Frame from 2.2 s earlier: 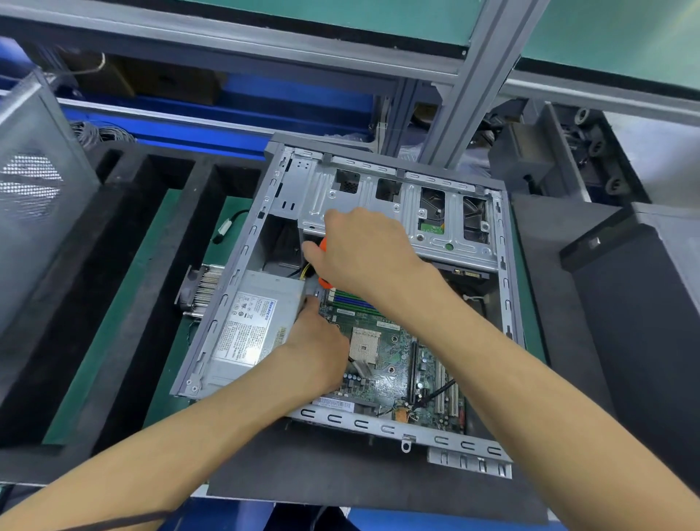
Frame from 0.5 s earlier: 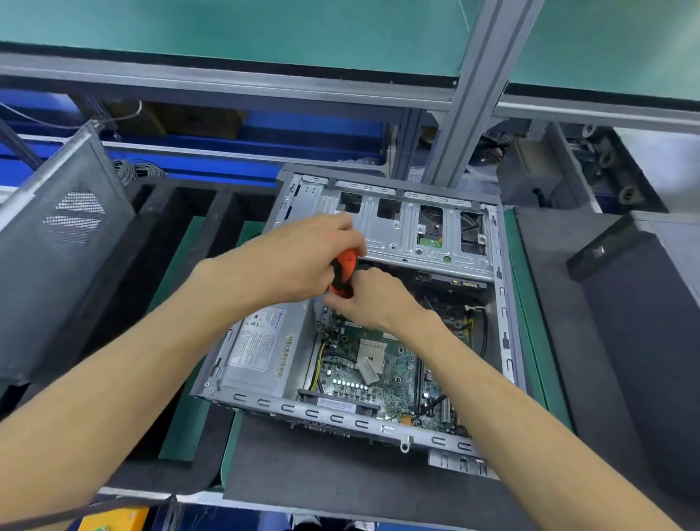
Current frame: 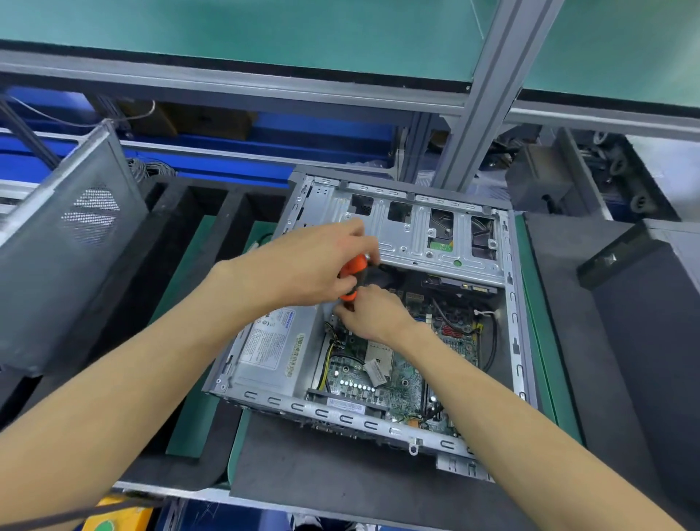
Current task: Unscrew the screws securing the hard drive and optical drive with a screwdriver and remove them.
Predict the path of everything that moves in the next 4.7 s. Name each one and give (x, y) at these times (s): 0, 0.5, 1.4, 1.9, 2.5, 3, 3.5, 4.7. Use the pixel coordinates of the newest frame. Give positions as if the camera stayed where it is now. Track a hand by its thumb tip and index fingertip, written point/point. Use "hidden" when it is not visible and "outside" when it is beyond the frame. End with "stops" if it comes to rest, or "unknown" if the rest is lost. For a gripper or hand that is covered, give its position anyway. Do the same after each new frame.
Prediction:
orange and black screwdriver: (352, 278) (354, 274) (355, 271) (388, 237) (372, 245) (353, 264) (355, 265) (406, 169)
left hand: (362, 281)/(375, 259) (366, 283)/(362, 262) (367, 279)/(374, 257) (330, 203)/(342, 217) (374, 257)/(381, 204) (359, 264)/(362, 234) (362, 268)/(366, 238) (254, 222)/(246, 233)
right hand: (336, 302)/(355, 313) (338, 305)/(348, 306) (334, 301)/(347, 303) (355, 264)/(359, 286) (348, 285)/(356, 303) (342, 299)/(345, 309) (341, 296)/(341, 311) (338, 204)/(320, 220)

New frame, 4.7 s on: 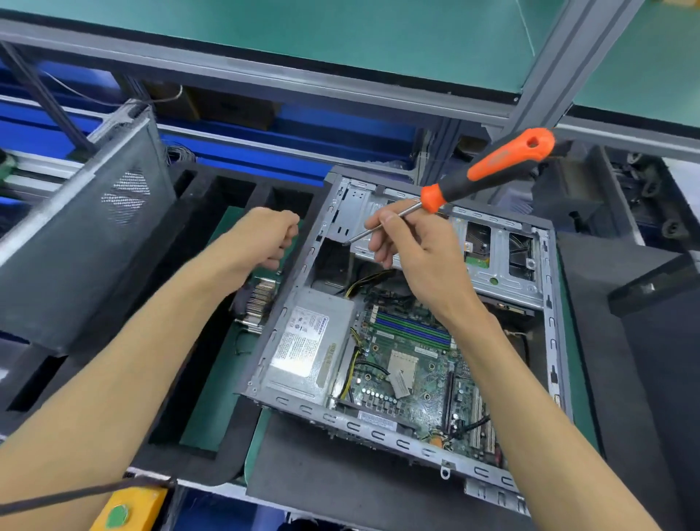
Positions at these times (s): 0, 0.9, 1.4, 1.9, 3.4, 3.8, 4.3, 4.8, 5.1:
orange and black screwdriver: (465, 184) (357, 193) (459, 209) (424, 275) (476, 292) (398, 348) (386, 359) (370, 369) (359, 360)
left hand: (293, 222)/(286, 234) (194, 357)/(205, 365) (351, 207)/(362, 193) (448, 277)/(444, 240) (379, 344)/(373, 331) (373, 338)/(371, 328) (386, 333)/(382, 341) (419, 364)/(391, 349) (373, 373)/(356, 355)
right hand: (388, 214)/(368, 229) (295, 230)/(279, 246) (390, 247)/(375, 267) (389, 317)/(396, 321) (438, 291)/(448, 305) (376, 367)/(381, 361) (362, 383)/(382, 375) (343, 390)/(367, 381) (345, 394)/(346, 381)

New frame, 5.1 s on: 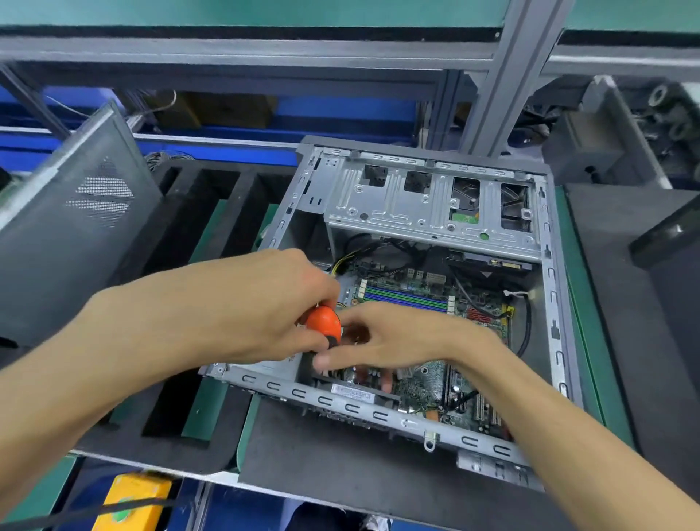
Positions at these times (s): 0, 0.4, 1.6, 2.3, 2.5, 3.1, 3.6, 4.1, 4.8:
orange and black screwdriver: (324, 327) (323, 340) (316, 329) (322, 328) (321, 334) (330, 329) (342, 325) (413, 241) (369, 298)
right hand: (308, 364)/(315, 353) (321, 362)/(320, 328) (316, 366)/(312, 345) (322, 355)/(322, 340) (311, 372)/(313, 334) (326, 355)/(329, 336) (328, 358)/(328, 326) (393, 246)/(394, 248) (354, 314)/(363, 305)

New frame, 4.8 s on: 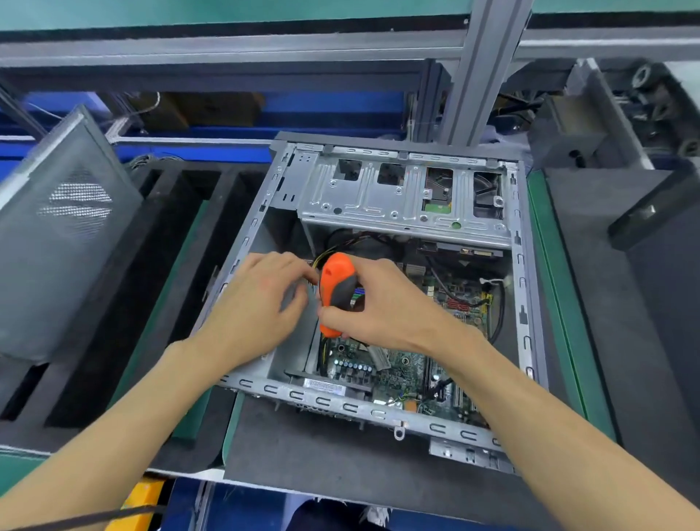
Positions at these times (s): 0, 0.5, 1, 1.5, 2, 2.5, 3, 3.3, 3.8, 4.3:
orange and black screwdriver: (337, 293) (321, 305) (340, 282) (410, 204) (294, 195) (230, 214) (435, 213) (493, 247) (504, 264) (532, 281)
black cable with orange connector: (442, 385) (442, 385) (442, 385) (442, 385) (442, 385) (442, 385) (442, 385) (442, 385) (442, 385) (438, 327)
left hand: (302, 286)/(317, 285) (302, 282)/(312, 285) (300, 274)/(315, 273) (338, 235)/(316, 282) (169, 317)/(172, 340) (163, 307)/(185, 313) (349, 248)/(356, 262) (396, 370)/(400, 348) (429, 381)/(413, 370) (397, 366)/(388, 358)
right hand: (323, 311)/(330, 300) (306, 329)/(319, 318) (325, 298)/(328, 293) (408, 189)/(405, 194) (297, 173)/(287, 179) (233, 194)/(216, 207) (428, 196)/(427, 194) (471, 238)/(496, 221) (492, 240)/(521, 235) (515, 254)/(543, 236)

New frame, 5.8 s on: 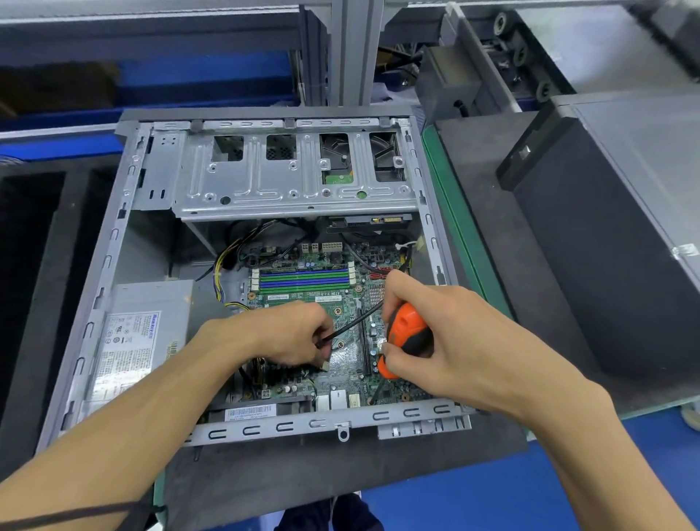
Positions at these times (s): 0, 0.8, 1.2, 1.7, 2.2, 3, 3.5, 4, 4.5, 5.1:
orange and black screwdriver: (405, 339) (408, 344) (405, 347) (407, 351) (387, 369) (378, 383) (375, 382) (382, 381) (392, 383) (377, 383)
black cable with orange connector: (359, 320) (361, 319) (361, 318) (363, 317) (363, 319) (367, 319) (368, 313) (372, 309) (365, 311) (349, 454)
left hand: (327, 357)/(327, 356) (327, 357)/(324, 357) (327, 357)/(324, 357) (326, 358)/(325, 358) (326, 361)/(322, 359) (325, 359)/(320, 362) (324, 346)/(317, 351) (327, 341)/(318, 341) (322, 342)/(318, 336) (360, 302)/(382, 300)
right hand: (382, 351)/(396, 325) (385, 361)/(399, 331) (384, 363)/(397, 336) (385, 366)/(400, 338) (339, 355)/(398, 337) (352, 373)/(378, 355) (340, 368)/(371, 352) (351, 381)/(382, 357) (343, 370)/(375, 327) (368, 408)/(356, 370)

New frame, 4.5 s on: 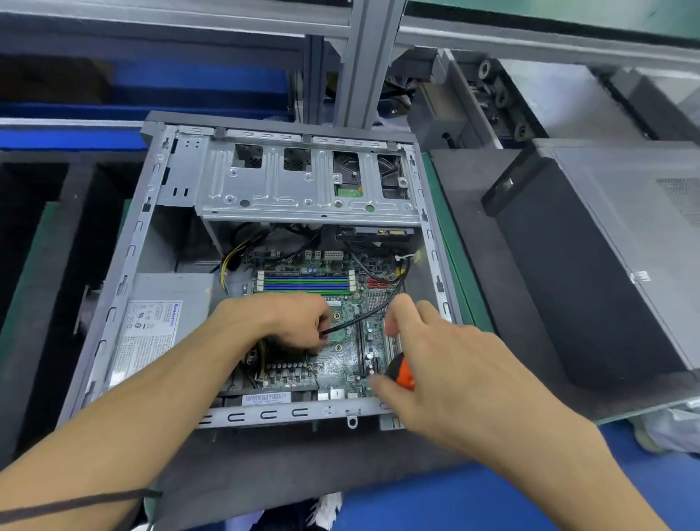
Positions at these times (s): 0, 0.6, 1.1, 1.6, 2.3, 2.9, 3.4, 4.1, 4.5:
orange and black screwdriver: (402, 372) (389, 372) (394, 366) (380, 354) (384, 368) (377, 357) (384, 356) (491, 279) (451, 242)
black cable with orange connector: (370, 313) (391, 409) stops
left hand: (323, 344)/(319, 337) (376, 299)/(397, 298) (427, 348)/(391, 327) (428, 372)/(392, 337) (438, 359)/(382, 341) (413, 356)/(369, 338) (426, 335)/(390, 321) (304, 262)/(332, 292) (342, 277)/(329, 314)
right hand: (358, 360)/(388, 323) (378, 396)/(373, 358) (352, 395)/(372, 363) (365, 391)/(384, 366) (355, 391)/(384, 353) (356, 391)/(372, 339) (369, 379)/(383, 344) (513, 265)/(515, 264) (477, 223)/(469, 225)

